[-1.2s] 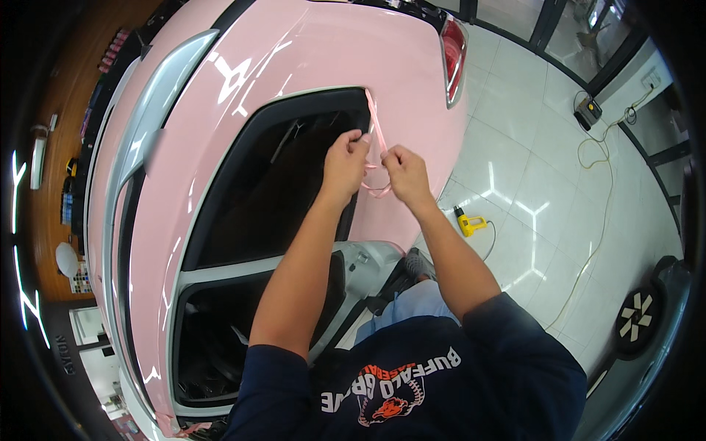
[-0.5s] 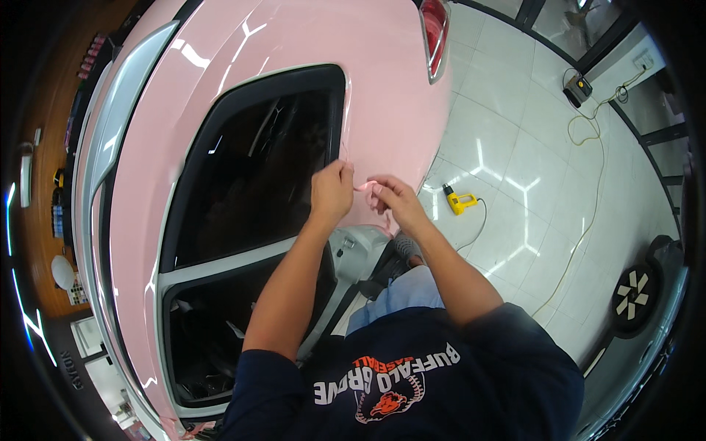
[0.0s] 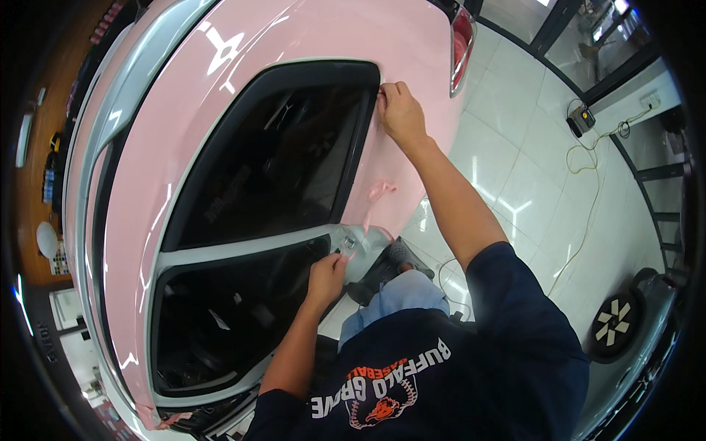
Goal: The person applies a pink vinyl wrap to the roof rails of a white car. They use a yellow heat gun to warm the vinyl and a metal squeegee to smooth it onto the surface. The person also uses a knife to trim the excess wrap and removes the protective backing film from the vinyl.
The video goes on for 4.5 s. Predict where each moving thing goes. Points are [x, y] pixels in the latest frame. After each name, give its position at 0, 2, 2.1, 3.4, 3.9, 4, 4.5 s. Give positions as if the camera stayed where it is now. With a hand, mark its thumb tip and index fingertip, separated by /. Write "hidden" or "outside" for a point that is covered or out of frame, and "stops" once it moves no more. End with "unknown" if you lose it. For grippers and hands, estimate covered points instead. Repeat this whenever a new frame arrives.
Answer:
thin pink vinyl strip: [375, 196] [305, 271] [267, 284] [195, 377] [92, 376] [99, 383] [132, 396]
crumpled pink vinyl flap: [165, 419] [165, 419] [165, 419] [165, 419] [165, 419] [165, 419] [148, 411]
left hand: [345, 258]/[342, 263] [293, 262]/[297, 261] [243, 275]/[247, 274] [173, 373]/[168, 360] [93, 385]/[91, 371] [107, 396]/[100, 382] [145, 410]/[148, 405]
right hand: [380, 96]/[384, 90] [316, 272]/[315, 268] [291, 287]/[288, 284] [145, 356]/[148, 359] [89, 377]/[87, 373] [92, 377]/[92, 373] [126, 395]/[126, 392]

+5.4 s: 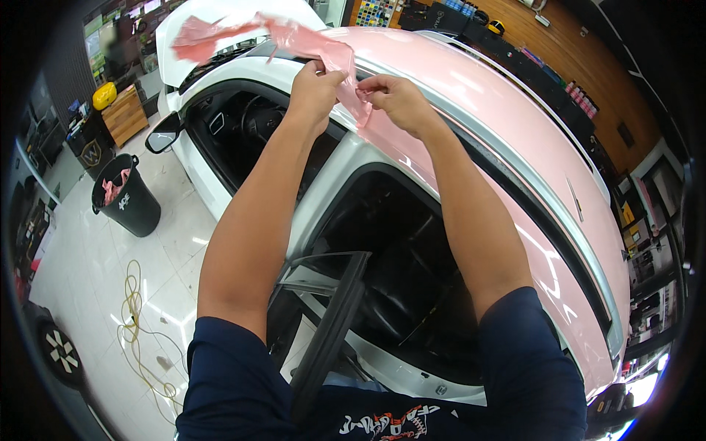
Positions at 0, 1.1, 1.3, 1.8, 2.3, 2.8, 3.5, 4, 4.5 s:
crumpled pink vinyl flap: [303, 44] [364, 96] [335, 116] [332, 120] [315, 127] [332, 125] [321, 117] hidden hidden
left hand: [345, 69]/[341, 64] [369, 97]/[361, 89] [338, 93]/[330, 87] [343, 88]/[338, 93] [347, 97]/[330, 82] [348, 100]/[344, 100] [343, 87]/[339, 76] [340, 82]/[325, 73] [320, 75]/[321, 67]
right hand: [366, 100]/[361, 94] [385, 82]/[381, 79] [440, 108]/[438, 102] [506, 158]/[509, 156] [497, 154]/[503, 150] [505, 156]/[506, 153] [507, 110]/[504, 100] [569, 218]/[570, 216] [566, 208]/[564, 204]

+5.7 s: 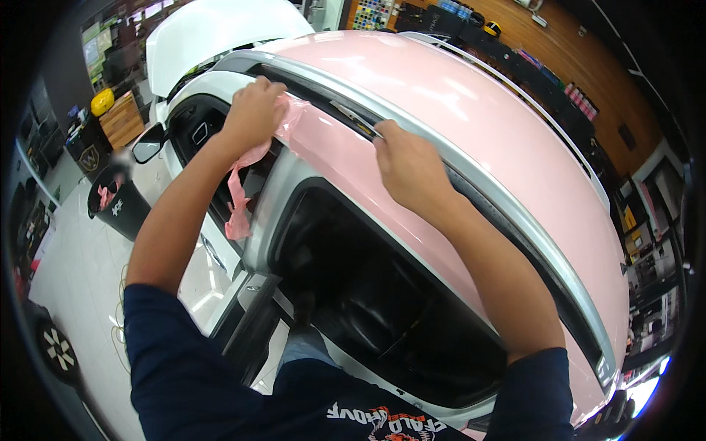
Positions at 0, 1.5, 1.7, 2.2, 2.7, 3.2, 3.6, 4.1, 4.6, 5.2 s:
crumpled pink vinyl flap: [265, 143] [266, 129] stops
slim metal utility knife: [359, 119] [328, 106] [329, 106] [341, 112] [375, 134] [413, 162] [442, 187] [488, 228] [529, 273] [561, 316]
rear car door: [245, 325] [286, 321] [285, 321] [289, 319] [273, 314] [261, 322] [254, 350] [245, 355] [269, 356] [269, 356]
left hand: [283, 109]/[285, 95] [340, 358]/[333, 339] [339, 359]/[332, 340] [339, 365]/[331, 345] [335, 359]/[328, 339] [335, 352]/[327, 332] [334, 350]/[328, 331] [331, 345]/[329, 324] [391, 314]/[388, 291] [569, 290]/[566, 271]
right hand: [384, 144]/[387, 141] [349, 117]/[351, 118] [352, 115]/[352, 116] [365, 120]/[363, 120] [403, 145]/[393, 133] [441, 176]/[433, 165] [469, 201]/[462, 188] [510, 244]/[502, 229] [547, 289]/[540, 271] [570, 329]/[568, 314]

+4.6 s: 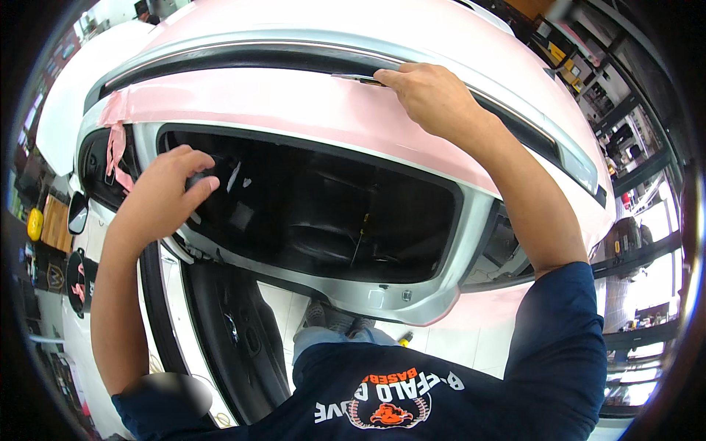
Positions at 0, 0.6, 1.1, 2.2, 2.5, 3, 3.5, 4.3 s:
slim metal utility knife: [364, 79] [454, 110] [505, 136] [563, 177] [576, 185] [589, 197] [596, 203] [605, 211]
left hand: [209, 183]/[206, 167] [402, 58]/[389, 46] [524, 85]/[507, 70] [578, 140]/[556, 130] [576, 137]/[554, 125] [572, 131]/[550, 112] [569, 132]/[545, 110] [567, 135]/[545, 109]
right hand: [406, 87]/[386, 75] [486, 124]/[471, 110] [533, 149]/[519, 136] [580, 190]/[574, 176] [591, 200]/[586, 187] [600, 210]/[599, 199] [605, 213]/[603, 206] [611, 219]/[609, 212]

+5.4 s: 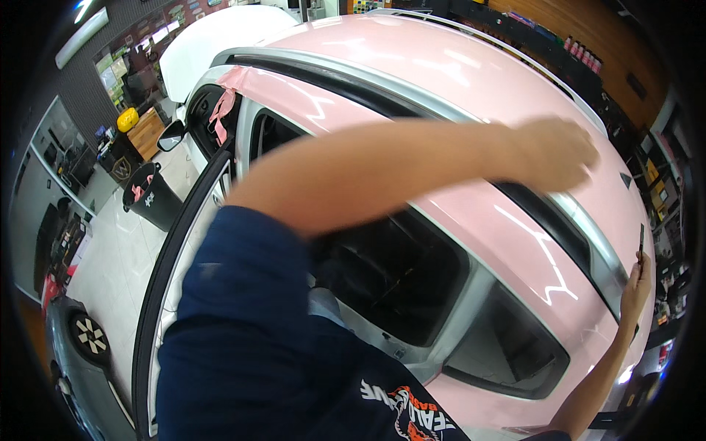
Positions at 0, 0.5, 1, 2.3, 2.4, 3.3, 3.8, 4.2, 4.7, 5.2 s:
crumpled pink vinyl flap: [227, 97] [226, 91] [238, 94] [240, 83] [237, 76] [236, 76] [232, 75] [231, 81] [236, 84] [235, 87]
slim metal utility knife: [641, 245] [477, 67] [402, 56] hidden hidden hidden hidden hidden hidden hidden
left hand: [575, 169]/[576, 156] [230, 73]/[232, 67] [238, 75]/[239, 75] [237, 74]/[240, 75] [239, 70]/[241, 72] [238, 68]/[240, 70] [239, 70]/[242, 72] [238, 73]/[241, 75] [235, 80]/[236, 78] [231, 85]/[233, 84]
right hand: [640, 256]/[639, 250] [464, 61]/[459, 57] [381, 40]/[379, 35] [255, 68]/[258, 67] [260, 68]/[259, 68] [251, 64]/[252, 64] [255, 62]/[257, 62] [259, 63]/[259, 65] [262, 64]/[257, 67] [259, 69]/[261, 66]

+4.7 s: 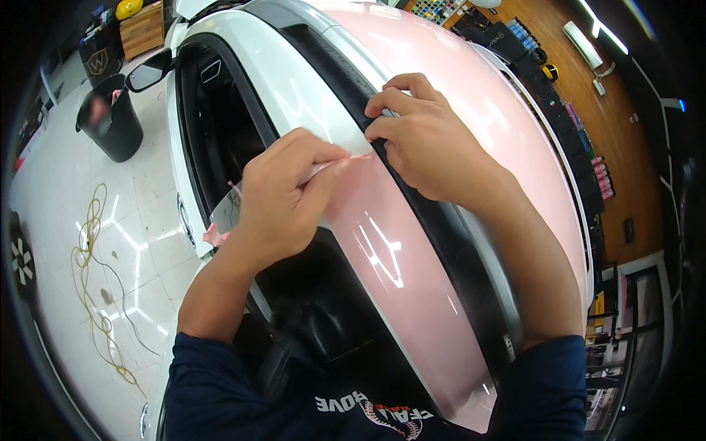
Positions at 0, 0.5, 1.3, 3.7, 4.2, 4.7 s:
crumpled pink vinyl flap: [329, 173] [319, 173] [357, 165] outside outside hidden
thin pink vinyl strip: hidden [373, 156] [376, 143] [567, 379] [572, 420] outside
left hand: [332, 164]/[336, 160] [312, 158]/[314, 152] [352, 153]/[364, 130] [516, 394]/[512, 381] [594, 422]/[598, 407] unknown
right hand: [395, 142]/[379, 135] [387, 155]/[388, 144] [389, 149]/[393, 141] unknown

